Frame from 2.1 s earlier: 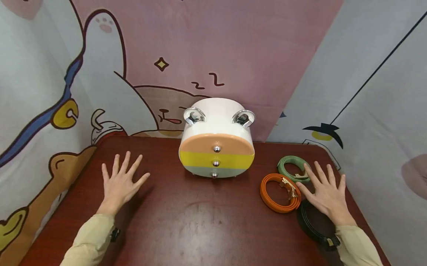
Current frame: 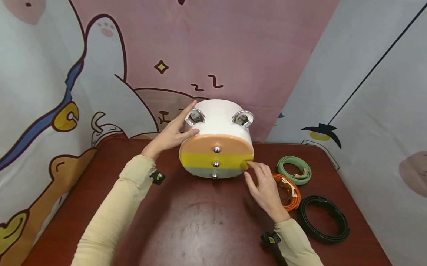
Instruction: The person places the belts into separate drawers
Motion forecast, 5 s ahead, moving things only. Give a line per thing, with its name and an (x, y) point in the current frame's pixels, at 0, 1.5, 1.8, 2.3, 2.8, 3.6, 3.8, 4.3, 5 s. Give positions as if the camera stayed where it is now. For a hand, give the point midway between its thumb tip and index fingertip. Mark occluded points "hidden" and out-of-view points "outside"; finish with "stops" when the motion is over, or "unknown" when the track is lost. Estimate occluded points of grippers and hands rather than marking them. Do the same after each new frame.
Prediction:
peach drawer: (217, 146) (217, 146) (217, 145) (217, 145) (217, 149) (217, 156) (216, 157) (217, 162) (220, 159)
right hand: (251, 167) (221, 149) (222, 149) (221, 149) (220, 155) (220, 165) (220, 166) (221, 174) (225, 172)

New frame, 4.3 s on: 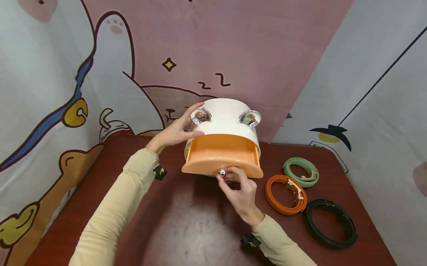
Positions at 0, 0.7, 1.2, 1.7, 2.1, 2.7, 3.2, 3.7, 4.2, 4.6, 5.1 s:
right hand: (227, 174) (231, 172) (233, 173) (233, 176) (233, 178) (243, 181) (258, 188) (270, 181) (290, 180) (300, 187) (296, 189)

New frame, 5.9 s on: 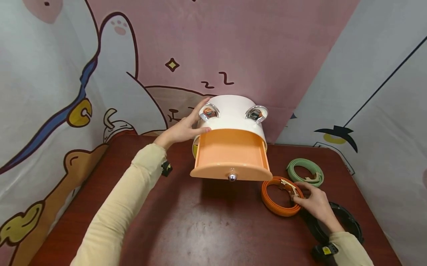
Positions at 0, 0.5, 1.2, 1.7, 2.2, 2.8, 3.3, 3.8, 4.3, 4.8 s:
coiled orange belt: (282, 196) (284, 194) (291, 179) (296, 170) (300, 164) (294, 154) (292, 151) (283, 148) (271, 145) (254, 145)
right hand: (299, 190) (302, 188) (309, 174) (315, 164) (320, 156) (315, 145) (312, 141) (302, 138) (291, 132) (274, 133)

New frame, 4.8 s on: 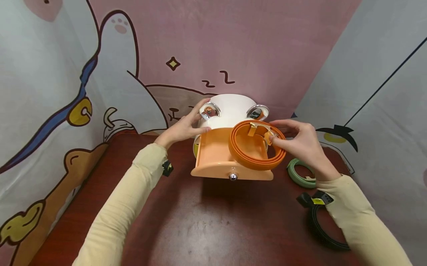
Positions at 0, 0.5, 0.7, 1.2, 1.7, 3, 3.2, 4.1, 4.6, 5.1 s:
coiled orange belt: (257, 145) (248, 150) (246, 151) (245, 148) (243, 147) (245, 149) (242, 148) (238, 146) stops
right hand: (275, 132) (265, 135) (262, 137) (262, 137) (263, 140) (265, 155) (261, 156) (259, 155) (264, 161) (266, 166)

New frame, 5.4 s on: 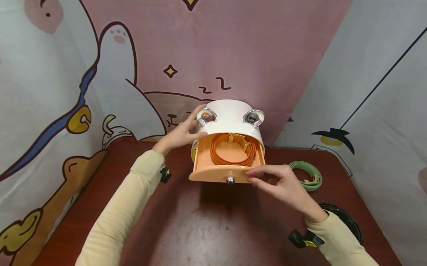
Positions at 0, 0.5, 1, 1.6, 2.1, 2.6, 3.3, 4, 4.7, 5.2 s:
peach drawer: (230, 169) (230, 169) (229, 169) (229, 166) (229, 162) (228, 159) (228, 156) (229, 152) (228, 148) (228, 145)
right hand: (254, 179) (242, 188) (239, 186) (237, 182) (236, 176) (236, 173) (235, 167) (236, 160) (235, 155) (236, 152)

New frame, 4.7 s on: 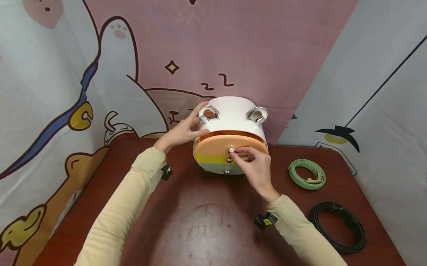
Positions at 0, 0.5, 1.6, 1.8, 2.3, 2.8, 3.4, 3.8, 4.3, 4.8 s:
right hand: (238, 153) (238, 150) (237, 147) (238, 147) (239, 156) (236, 162) (235, 162) (232, 161) (233, 159) (233, 164)

